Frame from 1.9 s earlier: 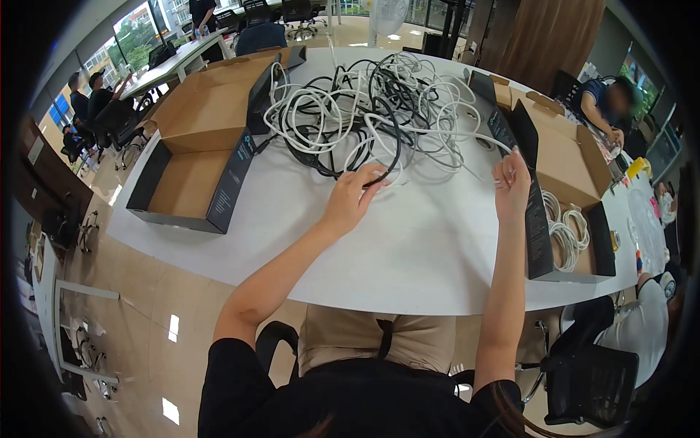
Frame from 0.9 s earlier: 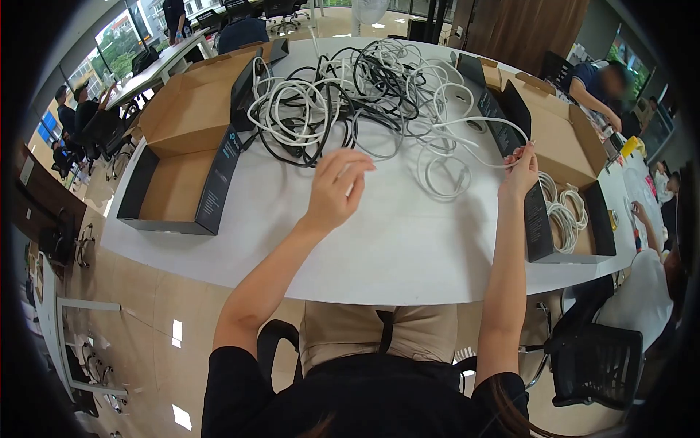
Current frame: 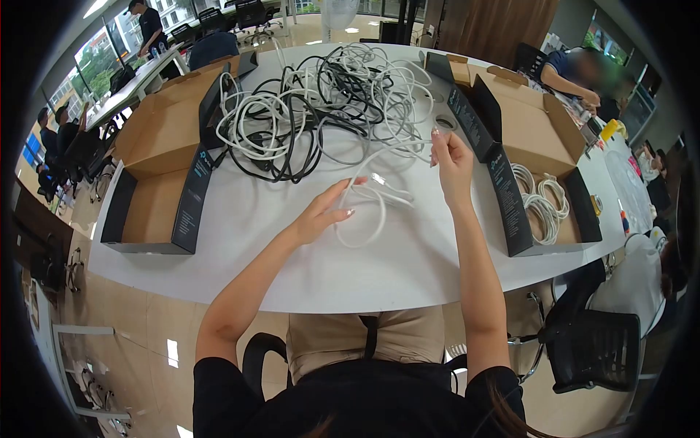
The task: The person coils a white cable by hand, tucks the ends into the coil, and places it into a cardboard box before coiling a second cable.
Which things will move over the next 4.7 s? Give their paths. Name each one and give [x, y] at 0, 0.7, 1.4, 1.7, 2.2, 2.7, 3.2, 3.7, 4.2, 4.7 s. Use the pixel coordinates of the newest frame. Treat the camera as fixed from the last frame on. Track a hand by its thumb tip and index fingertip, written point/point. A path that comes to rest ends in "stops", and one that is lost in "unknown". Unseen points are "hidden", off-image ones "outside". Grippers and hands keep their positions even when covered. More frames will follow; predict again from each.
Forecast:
white cable: [367, 208] [371, 207] [349, 191] [350, 189] [355, 175] [356, 174] [347, 186] [354, 186] [355, 199] [352, 198]
left hand: [349, 214]/[362, 182] [350, 200]/[357, 196] [329, 181]/[335, 170] [333, 182]/[332, 158] [326, 179]/[327, 159] [326, 177]/[340, 171] [311, 169]/[317, 185] [312, 167]/[329, 178] [313, 172]/[329, 174] [320, 177]/[324, 164]
right hand: [434, 134]/[436, 152] [420, 142]/[428, 150] [371, 179]/[364, 161] [375, 173]/[368, 171] [386, 164]/[379, 162] [391, 158]/[374, 161] [384, 164]/[365, 183] [379, 168]/[369, 186] [377, 169]/[373, 191] [373, 165]/[373, 181]

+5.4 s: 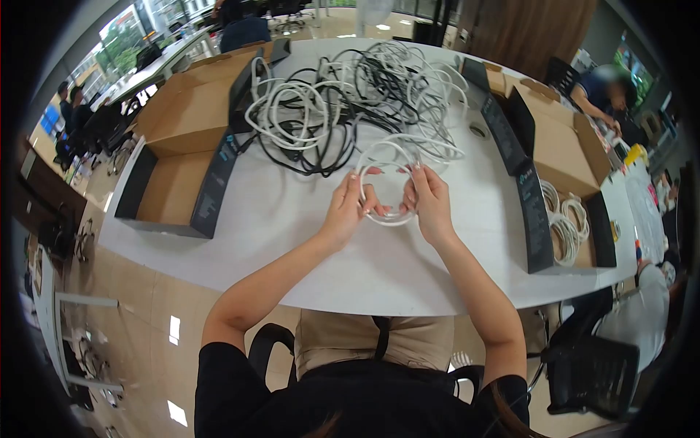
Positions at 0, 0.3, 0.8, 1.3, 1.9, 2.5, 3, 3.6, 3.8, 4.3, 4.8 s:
white cable: [388, 186] [382, 211] [388, 210] [376, 243] [376, 240] [374, 206] [375, 197] [381, 212] [376, 192] [406, 188] [391, 216]
left hand: [354, 174]/[379, 176] [350, 169]/[371, 199] [369, 177]/[384, 195] [381, 193]/[383, 234] [385, 208]/[380, 229] [357, 170]/[365, 190] [353, 168]/[364, 180] [380, 196]/[378, 194] [349, 178]/[359, 185] [386, 199]/[391, 198] [382, 201]/[382, 218]
right hand: [419, 166]/[404, 177] [405, 178]/[393, 187] [408, 178]/[396, 170] [376, 220]/[380, 210] [397, 193]/[399, 175] [402, 194]/[402, 188] [402, 189]/[396, 161] [394, 197]/[388, 168] [393, 194]/[396, 163] [424, 173]/[422, 176] [393, 205]/[393, 189]

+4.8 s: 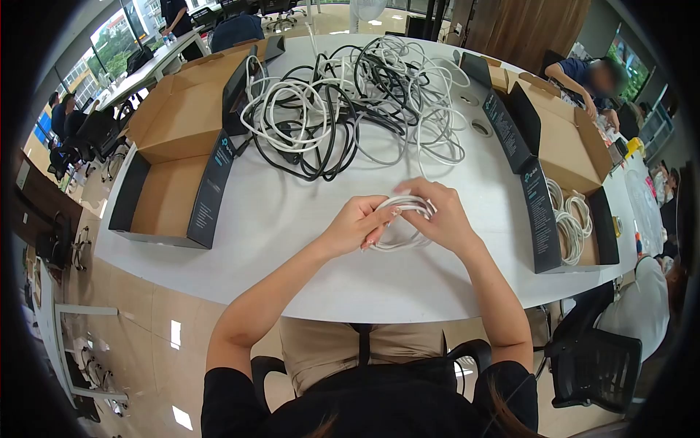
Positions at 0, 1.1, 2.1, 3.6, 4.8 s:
white cable: [401, 222] [394, 193] [401, 212] [384, 205] [403, 225]
left hand: [392, 207]/[391, 224] [362, 178]/[370, 195] [377, 190]/[389, 195] [349, 176]/[360, 193] [398, 208]/[400, 209]
right hand: [403, 211]/[402, 193] [406, 190]/[401, 185] [402, 198]/[419, 158] [387, 204]/[397, 189] [399, 214]/[410, 205]

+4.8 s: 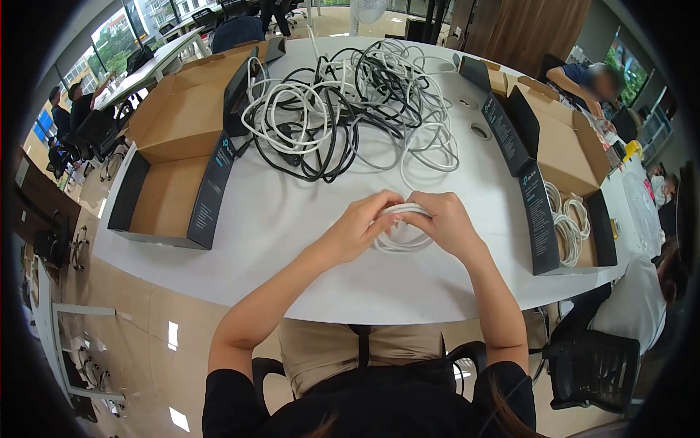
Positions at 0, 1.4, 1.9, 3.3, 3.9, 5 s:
white cable: [404, 227] [374, 192] [385, 185] [392, 216] [380, 203] [397, 265]
left hand: [399, 210]/[401, 211] [323, 170]/[339, 192] [359, 179]/[357, 156] [376, 185]/[382, 201] [353, 173]/[358, 184] [382, 227]/[379, 246]
right hand: [400, 216]/[410, 207] [398, 203]/[404, 168] [412, 184]/[399, 188] [423, 181]/[411, 185] [412, 189]/[397, 198] [448, 177]/[411, 197]

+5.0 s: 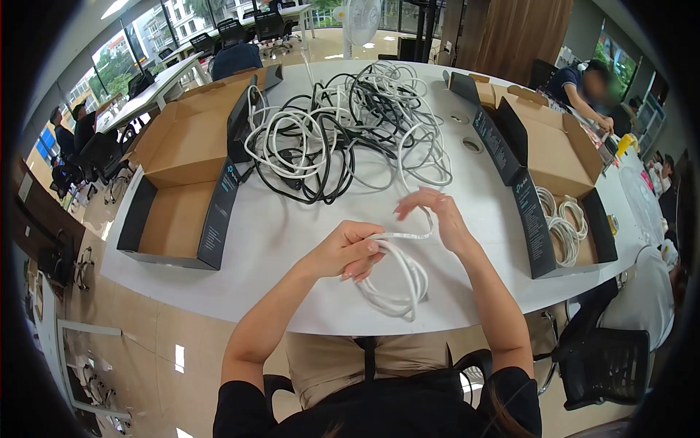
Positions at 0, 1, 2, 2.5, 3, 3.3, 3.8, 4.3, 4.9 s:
white cable: [394, 276] [394, 283] [383, 217] [394, 224] [398, 232] [390, 226] [375, 216] [391, 264] [406, 278]
left hand: [377, 241]/[375, 258] [389, 243]/[383, 264] [343, 199]/[358, 222] [367, 207]/[379, 206] [363, 201]/[379, 235] [354, 194]/[358, 224] [336, 188]/[343, 214] [366, 205]/[383, 260] [405, 270]/[397, 287]
right hand: [437, 192]/[405, 213] [524, 354]/[544, 320] [411, 211]/[390, 210] [416, 204]/[409, 224] [413, 204]/[407, 225] [417, 199]/[404, 208] [407, 209]/[394, 204] [399, 244]/[393, 238] [404, 272]/[409, 259]

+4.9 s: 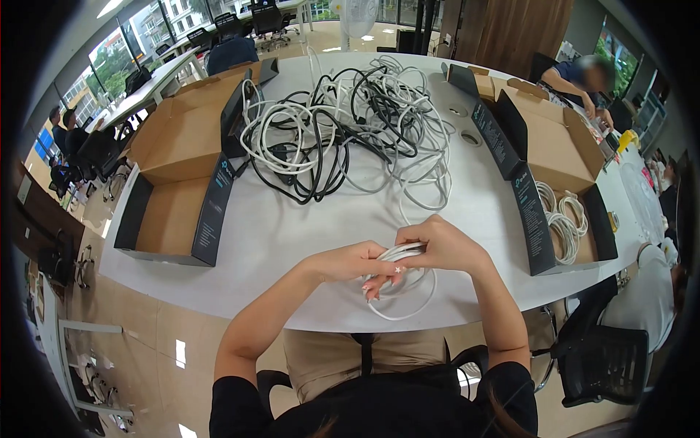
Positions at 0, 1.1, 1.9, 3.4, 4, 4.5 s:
white cable: [400, 276] [323, 410] [162, 422] [385, 230] [376, 214] [378, 216]
left hand: [399, 268]/[392, 285] outside/[285, 437] outside/[153, 434] [345, 180]/[336, 213] [336, 178]/[342, 205] [336, 184]/[347, 213]
right hand: [398, 269]/[404, 256] [397, 127]/[403, 132] [433, 94]/[427, 94] [414, 195]/[384, 230] [409, 183]/[382, 191] [409, 189]/[390, 177]

